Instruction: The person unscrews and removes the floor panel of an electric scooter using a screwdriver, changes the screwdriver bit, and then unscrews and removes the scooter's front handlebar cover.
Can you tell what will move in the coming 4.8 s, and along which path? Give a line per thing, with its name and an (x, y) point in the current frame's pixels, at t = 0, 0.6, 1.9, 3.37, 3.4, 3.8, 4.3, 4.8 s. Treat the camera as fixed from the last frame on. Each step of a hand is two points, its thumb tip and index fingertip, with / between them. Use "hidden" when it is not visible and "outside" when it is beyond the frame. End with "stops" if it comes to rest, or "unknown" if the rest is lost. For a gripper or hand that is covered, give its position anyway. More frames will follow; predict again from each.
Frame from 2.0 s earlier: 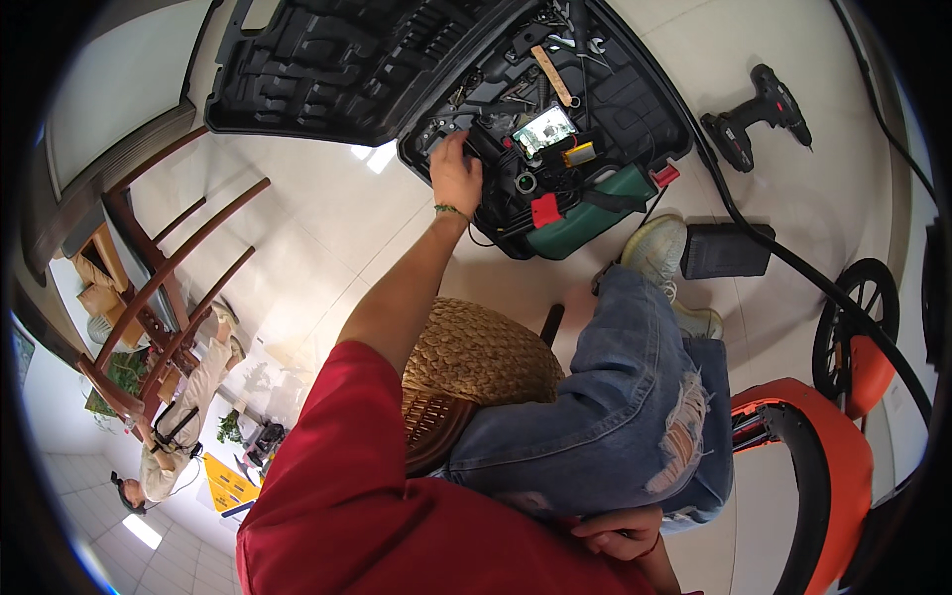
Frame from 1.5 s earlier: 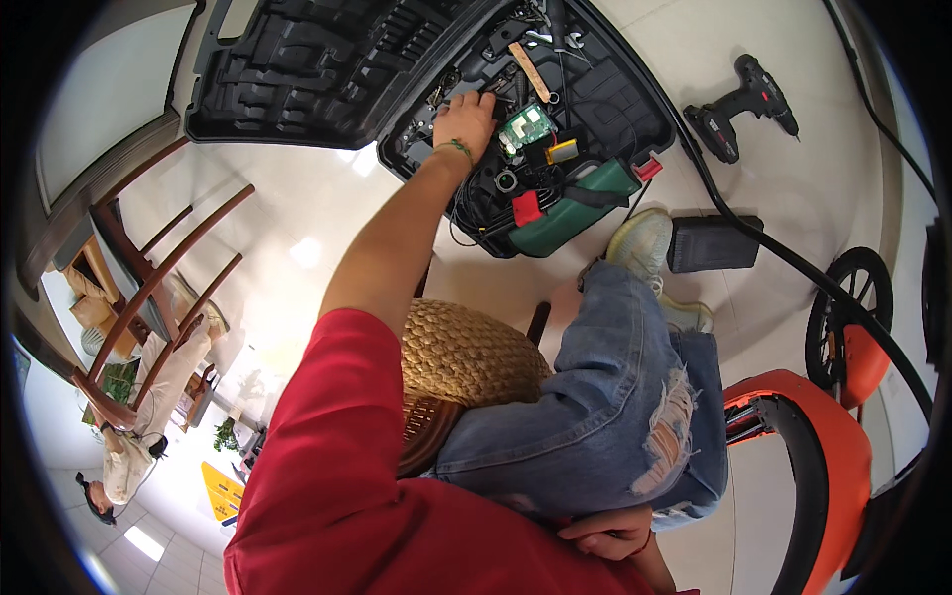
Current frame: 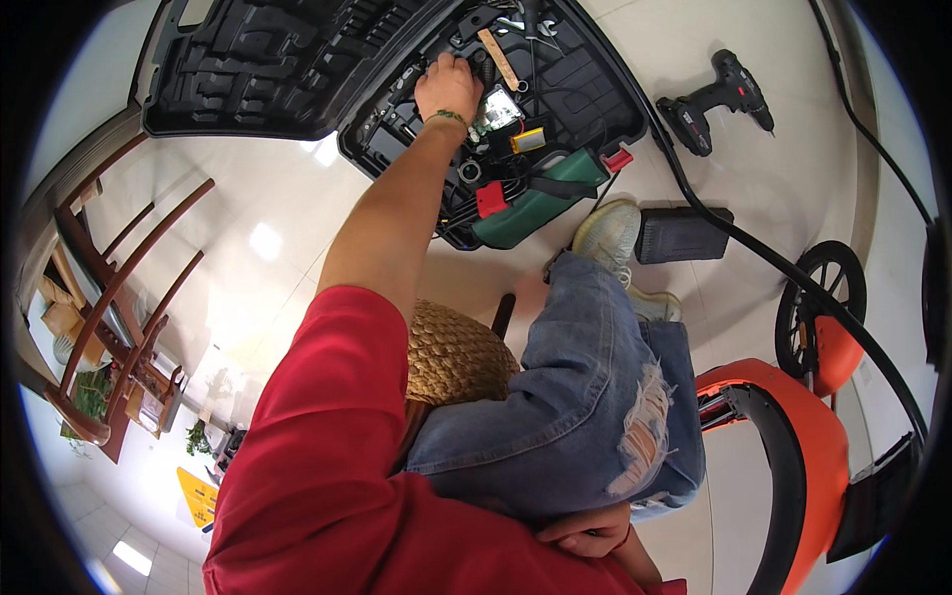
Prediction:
black L-shaped screwdriver handle: hidden hidden outside (555, 577) (552, 576) (522, 563) (519, 551) (544, 559)
metal screwdriver bit: hidden (537, 95) outside (584, 580) (581, 576) (550, 562) (549, 555) (567, 563)
left hand: (473, 79)/(462, 71) (521, 107)/(532, 123) outside (585, 581)/(589, 577) (582, 578)/(587, 574) (558, 562)/(558, 558) (566, 562)/(548, 559) (582, 569)/(556, 568)
right hand: (560, 538)/(541, 538) (566, 525)/(548, 521) outside (561, 581)/(584, 567) (558, 580)/(582, 565) (529, 567)/(553, 549) (521, 556)/(523, 548) (544, 564)/(540, 557)

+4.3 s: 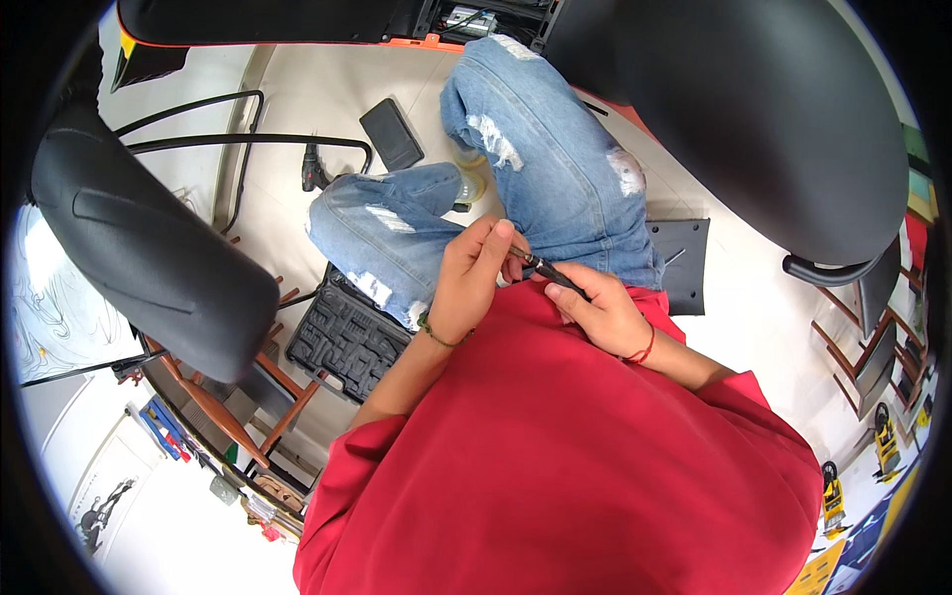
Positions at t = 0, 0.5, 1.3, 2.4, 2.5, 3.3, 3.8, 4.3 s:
black L-shaped screwdriver handle: (567, 284) (564, 247) (542, 190) hidden hidden hidden hidden hidden
metal screwdriver bit: (516, 251) (521, 219) (498, 163) hidden hidden hidden hidden hidden
left hand: (506, 228)/(520, 254) (509, 191)/(526, 241) (480, 129)/(514, 177) (232, 191)/(234, 179) (266, 166)/(265, 158) (398, 188)/(394, 185) (261, 168)/(255, 160) unknown
right hand: (552, 291)/(538, 284) (565, 249)/(548, 258) (538, 194)/(539, 208) unknown

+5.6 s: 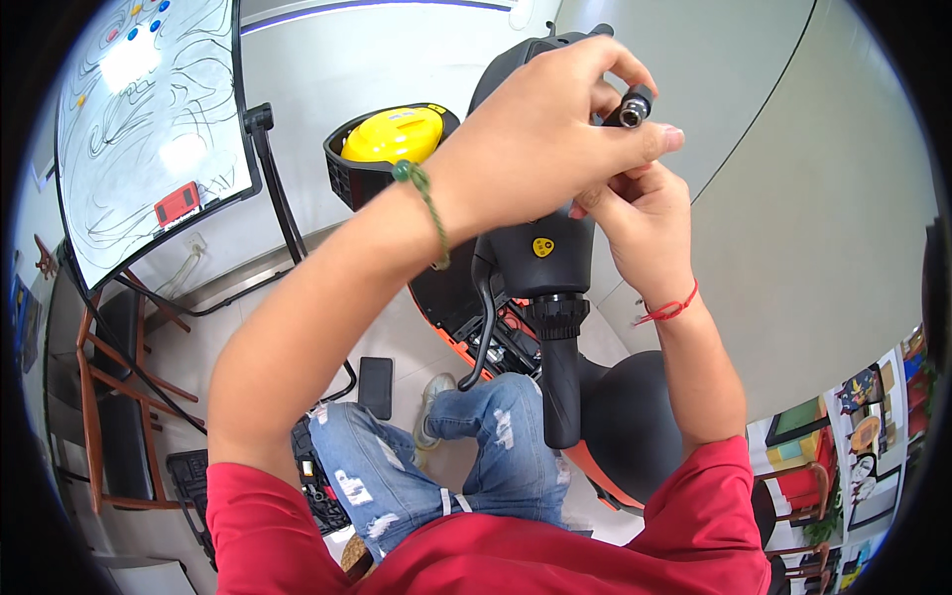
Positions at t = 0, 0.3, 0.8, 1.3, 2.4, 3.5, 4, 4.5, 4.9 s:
black L-shaped screwdriver handle: (619, 122) (588, 127) (596, 126) (604, 130) (598, 128) (597, 128) (594, 123) (608, 127) (597, 121)
left hand: (658, 133)/(635, 110) (607, 133)/(607, 120) (607, 141)/(610, 124) (605, 151)/(592, 133) (618, 147)/(586, 136) (612, 150)/(605, 117) (616, 148)/(583, 126) (631, 147)/(598, 112) (628, 150)/(591, 125)
right hand: (565, 178)/(570, 163) (559, 177)/(566, 151) (559, 180)/(578, 145) (556, 191)/(572, 153) (550, 187)/(567, 157) (566, 178)/(569, 156) (572, 173)/(578, 146) (547, 187)/(566, 160) (553, 188)/(560, 161)

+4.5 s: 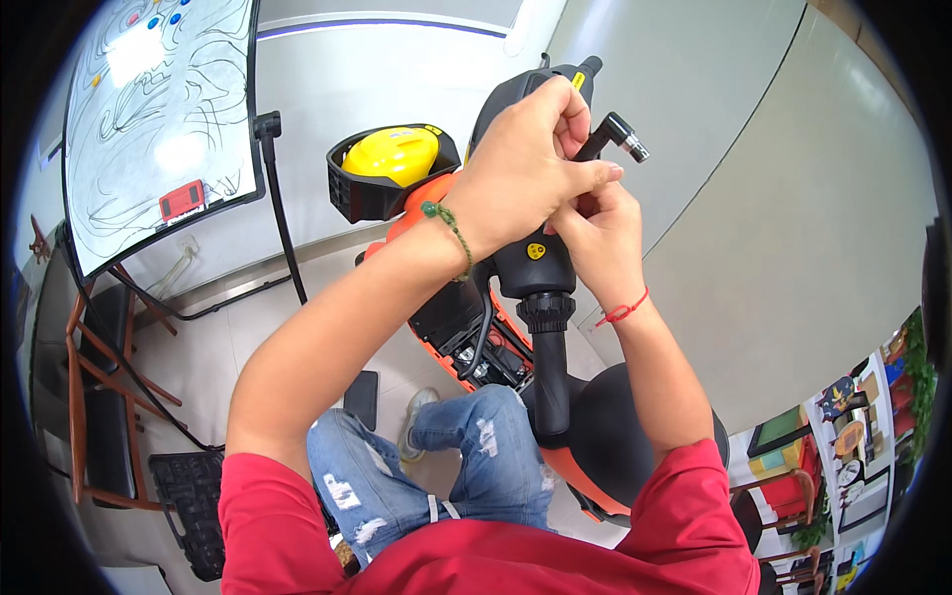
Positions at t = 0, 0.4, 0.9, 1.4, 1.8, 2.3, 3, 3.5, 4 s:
black L-shaped screwdriver handle: (589, 149) (580, 143) (608, 172) (661, 162) (673, 182) (674, 157) (595, 38) stops
metal screwdriver bit: hidden hidden (540, 212) (596, 193) (603, 209) (607, 171) (559, 68) stops
left hand: (607, 165)/(581, 136) (604, 167)/(575, 147) (521, 228)/(523, 212) (516, 222)/(516, 213) (520, 225)/(516, 215) (521, 225)/(528, 212) (345, 238)/(346, 236) (325, 405)/(326, 407) (343, 412)/(341, 409)
right hand: (536, 199)/(553, 178) (541, 199)/(548, 178) (578, 189)/(574, 166) (639, 170)/(632, 153) (653, 185)/(646, 170) (664, 151)/(650, 145) (587, 36)/(582, 46) (581, 36)/(581, 45) (580, 35)/(592, 52)

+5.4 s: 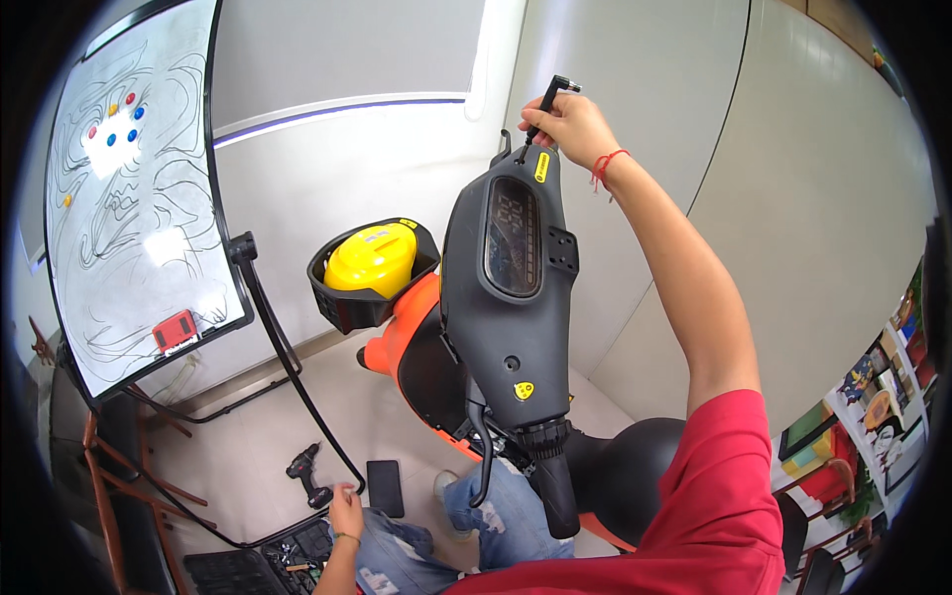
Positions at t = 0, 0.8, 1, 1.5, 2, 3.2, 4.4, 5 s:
left hand: (354, 493)/(351, 489) (532, 153)/(518, 152) (529, 149)/(516, 147) (528, 150)/(512, 149) (531, 145)/(516, 146) (536, 135)/(518, 135) (531, 134)/(512, 124) (533, 128)/(512, 124)
right hand: (529, 112)/(530, 117) (546, 69)/(531, 108) (542, 71)/(530, 108) (541, 63)/(523, 81) (549, 68)/(543, 84) (537, 80)/(536, 68) (524, 97)/(524, 92) (520, 105)/(525, 96)

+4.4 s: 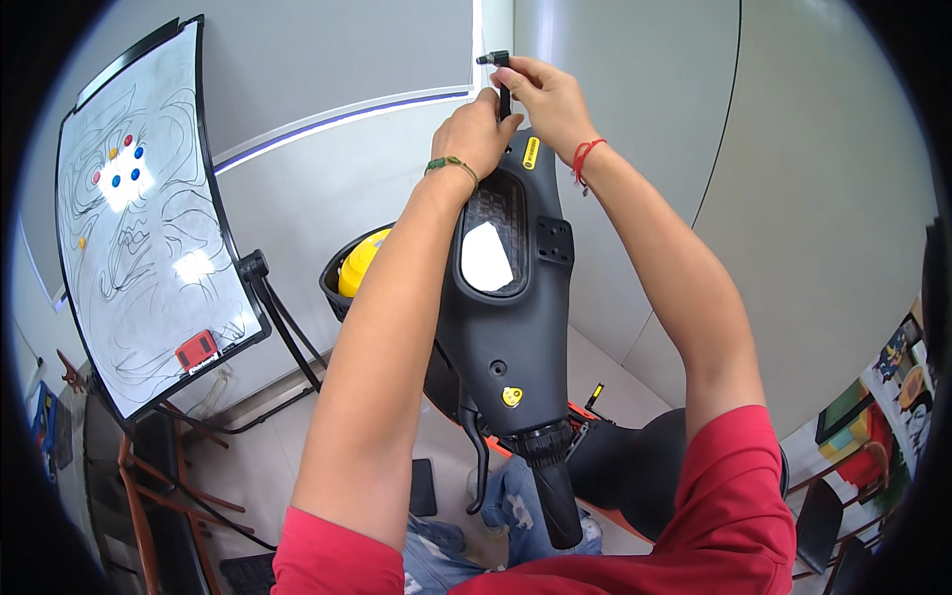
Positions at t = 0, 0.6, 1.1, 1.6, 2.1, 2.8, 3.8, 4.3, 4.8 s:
black L-shaped screwdriver handle: (504, 91) (505, 87) (493, 89) (500, 91) (497, 91) (504, 88) (515, 81) (516, 85) (526, 88)
right hand: (493, 82)/(496, 77) (492, 92)/(499, 82) (493, 91)/(502, 81) (499, 88)/(502, 78) (492, 93)/(501, 79) (501, 94)/(505, 82) (508, 88)/(513, 80) (510, 90)/(519, 82) (519, 92)/(525, 87)

